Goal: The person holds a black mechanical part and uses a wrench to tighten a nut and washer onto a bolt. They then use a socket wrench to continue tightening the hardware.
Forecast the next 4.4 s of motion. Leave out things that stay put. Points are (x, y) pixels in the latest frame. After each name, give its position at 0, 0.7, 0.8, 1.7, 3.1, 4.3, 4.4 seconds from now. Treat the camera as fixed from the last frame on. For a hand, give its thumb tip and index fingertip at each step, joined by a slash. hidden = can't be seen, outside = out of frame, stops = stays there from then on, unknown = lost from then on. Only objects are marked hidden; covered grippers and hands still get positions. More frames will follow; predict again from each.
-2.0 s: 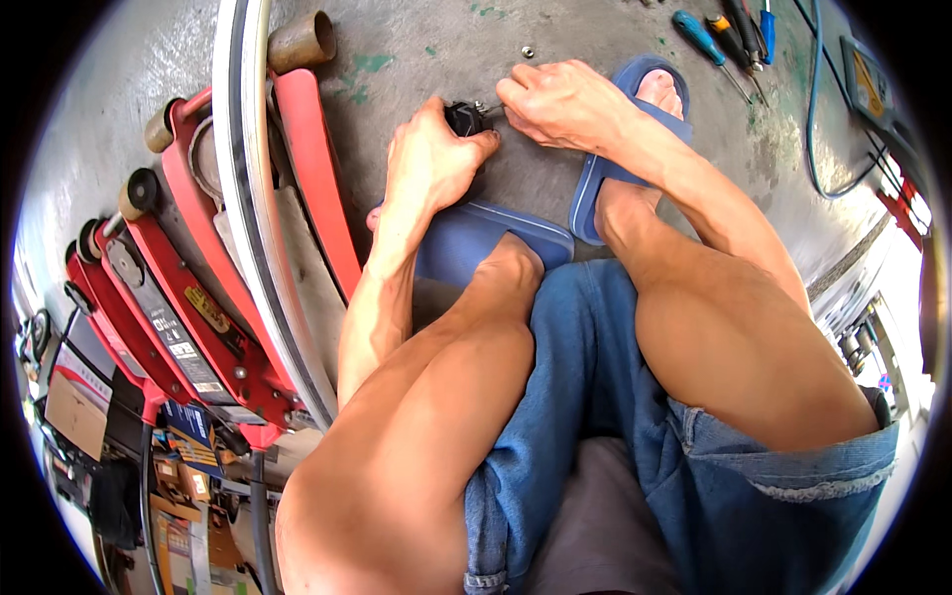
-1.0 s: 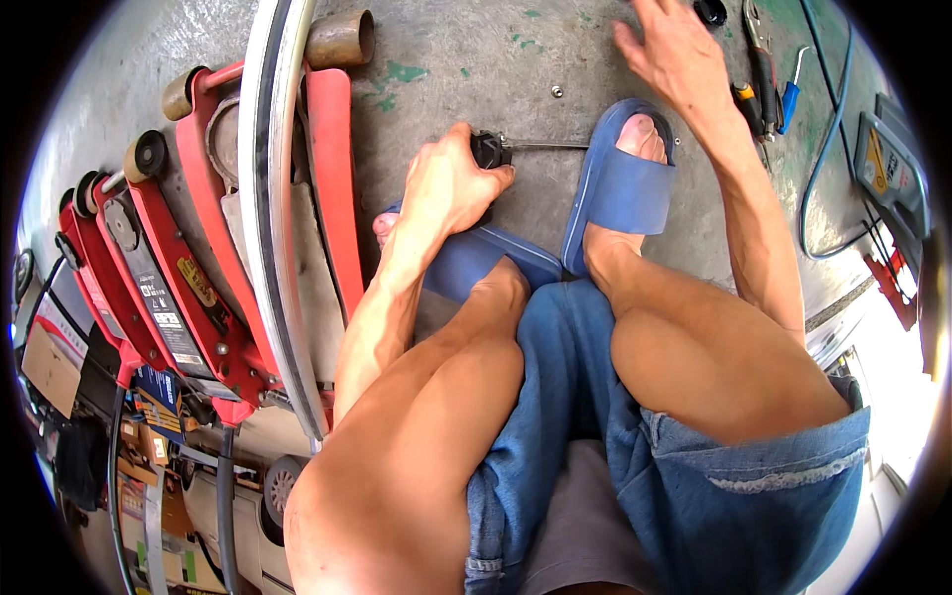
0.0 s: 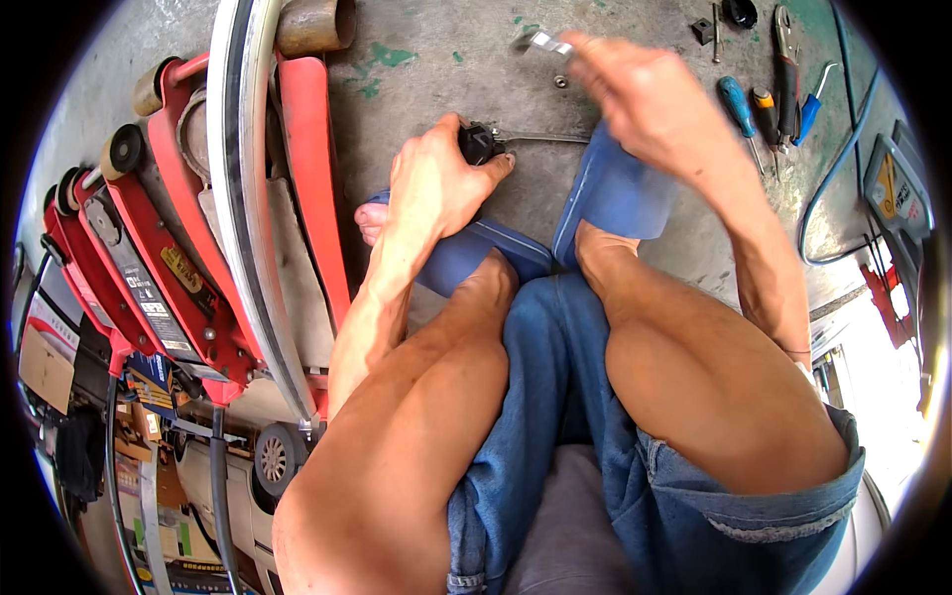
L-shaped socket wrench: (553, 45) (525, 110) (523, 108) (522, 117) (525, 111) (534, 118) (536, 116)
right hand: (593, 79)/(579, 49) (576, 141)/(541, 104) (579, 138)/(540, 100) (569, 140)/(534, 106) (536, 111)/(526, 100) (560, 136)/(532, 107) (565, 140)/(536, 109)

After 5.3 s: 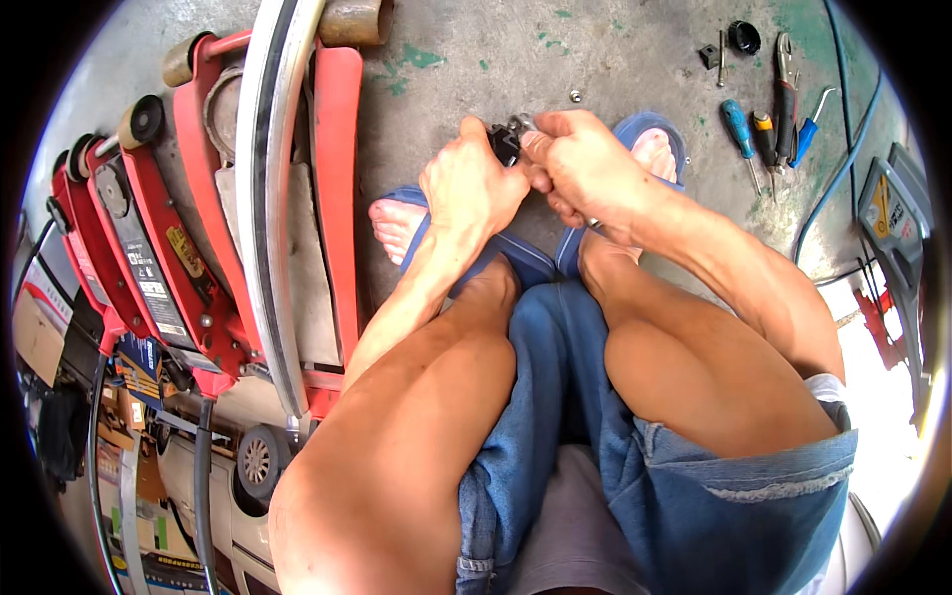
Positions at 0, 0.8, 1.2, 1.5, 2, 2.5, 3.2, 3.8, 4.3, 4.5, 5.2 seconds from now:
black mechanical part: (504, 144) (490, 146) (490, 153) (496, 150) (486, 153) (485, 155) (478, 177) (466, 165) (466, 150) (461, 151) (468, 159)
flat combination wrench: (548, 140) (548, 140) (548, 140) (548, 140) (548, 140) (548, 140) (548, 140) (525, 126) (517, 131) (500, 124) (510, 145)
L-shaped socket wrench: (527, 126) (540, 116) (537, 126) (539, 117) (526, 120) (524, 121) (581, 16) (613, 26) (613, 26) (613, 26) hidden
left hand: (524, 154)/(477, 140) (520, 158)/(473, 145) (520, 161)/(474, 152) (520, 159)/(475, 143) (520, 162)/(475, 150) (521, 165)/(473, 157) (512, 168)/(496, 138) (501, 168)/(488, 136) (501, 155)/(484, 125) (494, 154)/(476, 124) (502, 172)/(483, 145)
right hand: (521, 136)/(515, 141) (555, 131)/(528, 108) (563, 148)/(533, 119) (558, 138)/(540, 123) (551, 137)/(521, 117) (543, 133)/(522, 116) (601, 49)/(584, 23) (571, 136)/(561, 117) (554, 130)/(540, 103) (545, 125)/(535, 107) (540, 147)/(541, 135)

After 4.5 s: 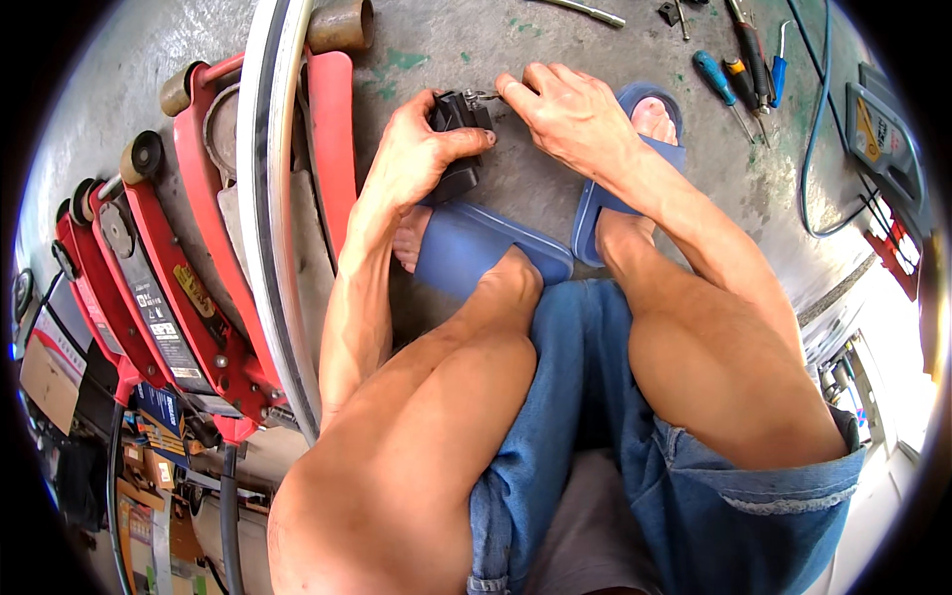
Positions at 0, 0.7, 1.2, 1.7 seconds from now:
black mechanical part: (458, 144) (466, 153) (473, 130) (478, 130)
flat combination wrench: (489, 95) (503, 119) stops
left hand: (490, 140)/(468, 120) (500, 158)/(478, 140) (499, 157)/(463, 136) (495, 152)/(453, 136)
right hand: (532, 110)/(520, 93) (533, 134)/(531, 121) (529, 133)/(531, 123) (528, 136)/(520, 120)

